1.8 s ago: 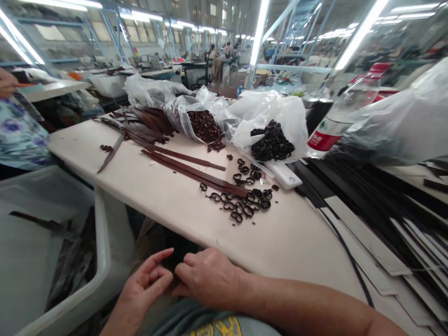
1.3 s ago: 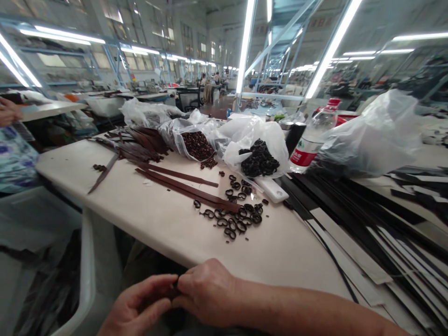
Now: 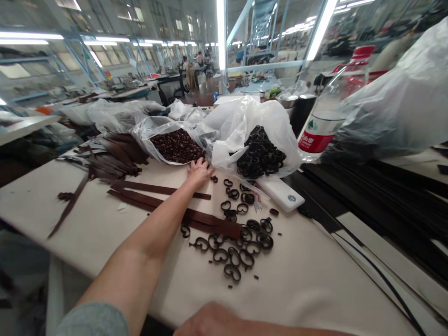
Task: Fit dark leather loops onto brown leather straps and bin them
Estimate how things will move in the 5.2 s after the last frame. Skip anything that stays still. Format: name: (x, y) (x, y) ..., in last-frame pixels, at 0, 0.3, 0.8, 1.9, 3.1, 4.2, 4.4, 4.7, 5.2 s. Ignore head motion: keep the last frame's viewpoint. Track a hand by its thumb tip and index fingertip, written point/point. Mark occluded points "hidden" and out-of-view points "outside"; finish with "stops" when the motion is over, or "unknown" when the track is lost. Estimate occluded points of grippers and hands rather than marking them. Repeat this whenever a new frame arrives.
brown leather strap: hidden hidden outside (165, 328) outside outside outside outside outside
handful of small dark leather loops: (206, 169) (209, 189) (202, 192) stops
small dark leather loop: hidden hidden hidden (154, 332) outside outside outside outside outside
left hand: (214, 170)/(211, 163) (212, 186)/(219, 177) (212, 183)/(209, 181) (147, 335)/(153, 317) outside/(169, 335) outside outside outside outside

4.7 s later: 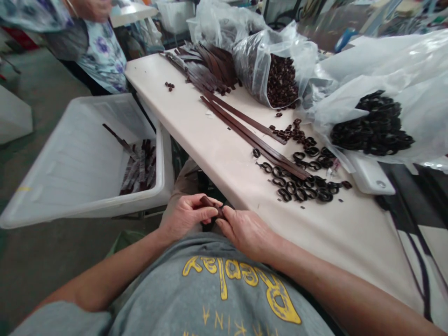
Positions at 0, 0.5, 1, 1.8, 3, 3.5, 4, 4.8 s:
brown leather strap: (213, 208) (189, 202) (185, 200) (188, 191) (204, 189) hidden hidden hidden
brown leather strap: (253, 139) (253, 139) (253, 139) (253, 139) (253, 139) (253, 139) (253, 139) (259, 123)
small dark leather loop: (210, 206) (179, 199) (178, 198) (201, 203) hidden hidden hidden hidden
left hand: (217, 210)/(219, 206) (180, 198)/(184, 194) (176, 193)/(181, 192) (203, 205)/(206, 201) (198, 189)/(205, 176) unknown
right hand: (217, 219)/(219, 218) (201, 218)/(209, 218) (197, 218)/(205, 223) (201, 212)/(199, 204) (213, 209)/(218, 219) (265, 208)/(260, 210) (314, 170)/(308, 165) (283, 147)/(280, 153)

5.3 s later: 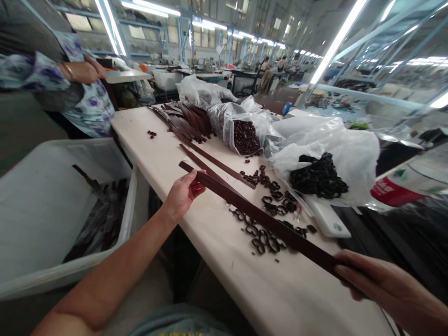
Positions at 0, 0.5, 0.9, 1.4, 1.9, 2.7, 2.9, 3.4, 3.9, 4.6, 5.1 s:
brown leather strap: (262, 218) (316, 258) (317, 257) (333, 271) (330, 270) (342, 273) (365, 277) (354, 278) (335, 264) (251, 236) (200, 264)
small dark leather loop: hidden hidden hidden hidden hidden hidden (239, 192) (236, 228) (229, 235) (233, 230) (194, 259)
left hand: (199, 171)/(203, 173) (241, 217)/(244, 226) (223, 224)/(223, 227) (235, 239)/(229, 251) (246, 183)/(244, 185) (251, 178)/(252, 177) (241, 192)/(239, 188) (235, 232)/(236, 222) (229, 233)/(231, 230) (238, 245)/(238, 232) (189, 265)/(199, 250)

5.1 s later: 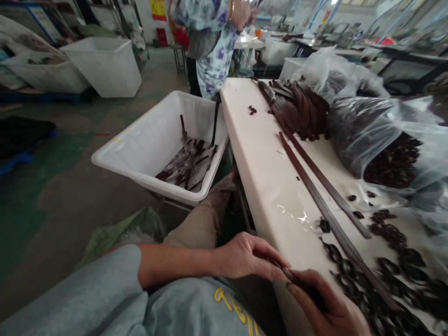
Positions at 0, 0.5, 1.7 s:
brown leather strap: (308, 291) outside (211, 250)
small dark leather loop: (286, 271) (217, 237) (207, 243)
left hand: (286, 277)/(288, 264) (219, 246)/(226, 236) (207, 241)/(213, 238)

